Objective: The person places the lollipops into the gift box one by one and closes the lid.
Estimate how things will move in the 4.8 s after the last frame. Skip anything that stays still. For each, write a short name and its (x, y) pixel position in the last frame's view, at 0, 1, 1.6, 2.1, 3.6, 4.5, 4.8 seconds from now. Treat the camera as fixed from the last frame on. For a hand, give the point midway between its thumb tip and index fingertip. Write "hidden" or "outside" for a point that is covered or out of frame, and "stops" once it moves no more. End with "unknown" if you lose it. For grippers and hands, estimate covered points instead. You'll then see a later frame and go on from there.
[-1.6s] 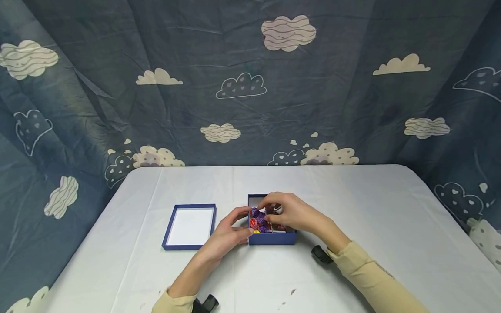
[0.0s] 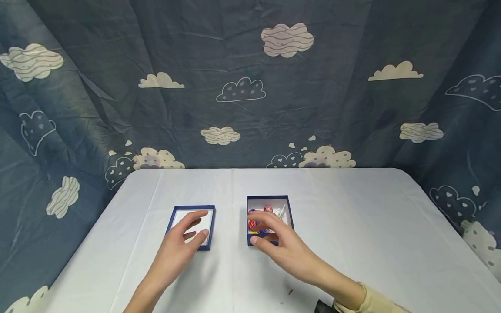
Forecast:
blue gift box lid with white interior: (190, 227) (190, 227) (189, 229) (190, 228) (187, 219) (213, 208) (226, 205)
left hand: (217, 221) (173, 223) (179, 222) (178, 224) (172, 214) (196, 204) (209, 206)
right hand: (255, 226) (222, 226) (221, 225) (219, 227) (219, 214) (248, 200) (261, 198)

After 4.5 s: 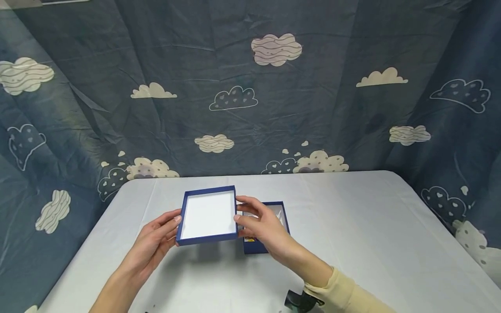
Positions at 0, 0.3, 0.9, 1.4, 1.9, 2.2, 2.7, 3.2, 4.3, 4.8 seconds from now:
blue gift box lid with white interior: (207, 216) (220, 213) (238, 209) (248, 203) (257, 197) (259, 195) (261, 202) (264, 204) (267, 216) (266, 220)
left hand: (191, 212) (204, 213) (222, 209) (231, 203) (238, 197) (240, 197) (243, 197) (246, 201) (252, 213) (251, 217)
right hand: (242, 207) (255, 204) (272, 201) (280, 199) (290, 193) (292, 194) (294, 194) (295, 198) (296, 211) (295, 215)

